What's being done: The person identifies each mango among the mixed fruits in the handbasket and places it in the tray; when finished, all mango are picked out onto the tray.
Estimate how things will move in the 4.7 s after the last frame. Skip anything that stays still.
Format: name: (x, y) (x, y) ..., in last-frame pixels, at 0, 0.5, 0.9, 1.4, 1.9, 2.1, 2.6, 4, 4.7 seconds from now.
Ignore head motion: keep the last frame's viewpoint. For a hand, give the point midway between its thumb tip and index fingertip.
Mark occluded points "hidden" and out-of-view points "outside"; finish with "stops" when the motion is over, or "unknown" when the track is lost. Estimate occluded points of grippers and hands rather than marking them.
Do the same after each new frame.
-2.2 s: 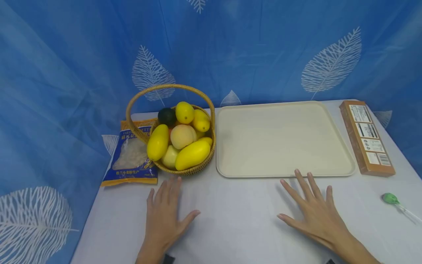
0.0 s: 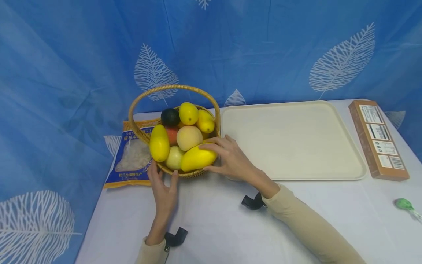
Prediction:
yellow mango: (199, 157) (215, 148) (239, 127) (254, 116) (248, 124) (246, 127) (244, 127) (236, 128) (234, 127)
right hand: (203, 159) (223, 151) (246, 130) (260, 119) (254, 126) (251, 127) (247, 129) (237, 127) (189, 133)

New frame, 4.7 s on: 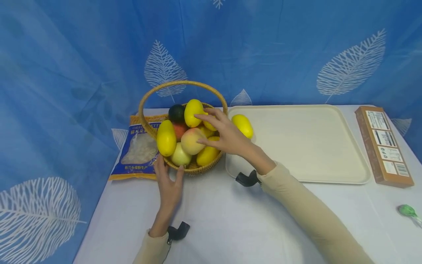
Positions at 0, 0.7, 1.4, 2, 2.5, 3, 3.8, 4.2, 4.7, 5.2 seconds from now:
yellow mango: (193, 113) (193, 111) (190, 111) (191, 119) (203, 125) (225, 121) (263, 109) (261, 118) (260, 120) (263, 121)
right hand: (198, 129) (186, 115) (187, 117) (192, 125) (205, 134) (229, 134) (265, 114) (262, 122) stops

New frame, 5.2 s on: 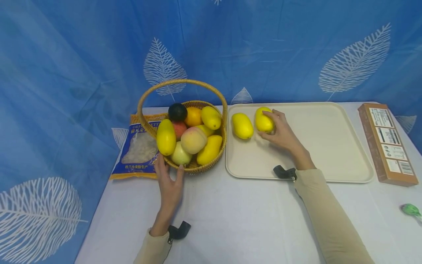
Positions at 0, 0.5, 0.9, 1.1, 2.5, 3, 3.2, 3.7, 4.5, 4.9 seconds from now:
yellow mango: (211, 117) (211, 117) (211, 117) (211, 117) (205, 118) (203, 126) (207, 129) (210, 130) (221, 123) (247, 111)
right hand: (263, 123) (262, 116) (236, 132) (223, 137) (202, 132) (205, 142) (207, 138) (209, 138) (222, 134) (251, 124)

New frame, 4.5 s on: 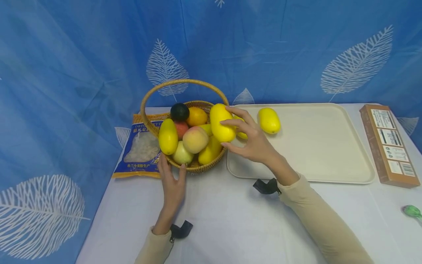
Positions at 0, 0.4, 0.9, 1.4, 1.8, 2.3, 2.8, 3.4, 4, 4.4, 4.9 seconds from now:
yellow mango: (223, 123) (249, 112) (287, 102) (290, 114) (288, 117) (289, 117) (290, 118) stops
right hand: (224, 135) (253, 125) (288, 108) (292, 117) (290, 119) (291, 118) (292, 119) (292, 112) (270, 114) (227, 136) (183, 137)

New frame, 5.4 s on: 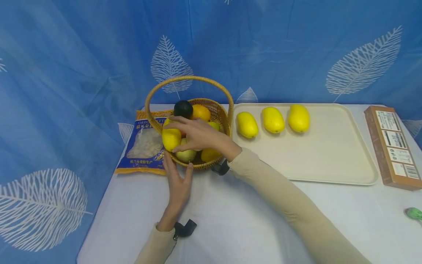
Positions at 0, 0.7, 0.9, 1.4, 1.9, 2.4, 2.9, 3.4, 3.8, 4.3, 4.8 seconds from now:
yellow mango: (171, 134) (172, 134) (172, 134) (170, 131) (185, 131) (224, 131) (243, 152) (247, 154) (248, 155) (254, 156) (249, 158)
right hand: (170, 140) (167, 145) (167, 143) (167, 141) (185, 144) (225, 144) (246, 164) (248, 165) (250, 164) (250, 163) (224, 160)

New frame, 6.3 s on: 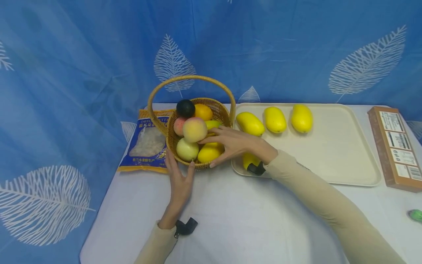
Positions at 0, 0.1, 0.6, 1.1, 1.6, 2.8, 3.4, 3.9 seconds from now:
yellow mango: (210, 152) (211, 152) (208, 153) (208, 152) (210, 152) (244, 131) (282, 142) (284, 148)
right hand: (206, 155) (206, 155) (203, 156) (205, 154) (208, 152) (245, 137) (282, 144) (283, 148)

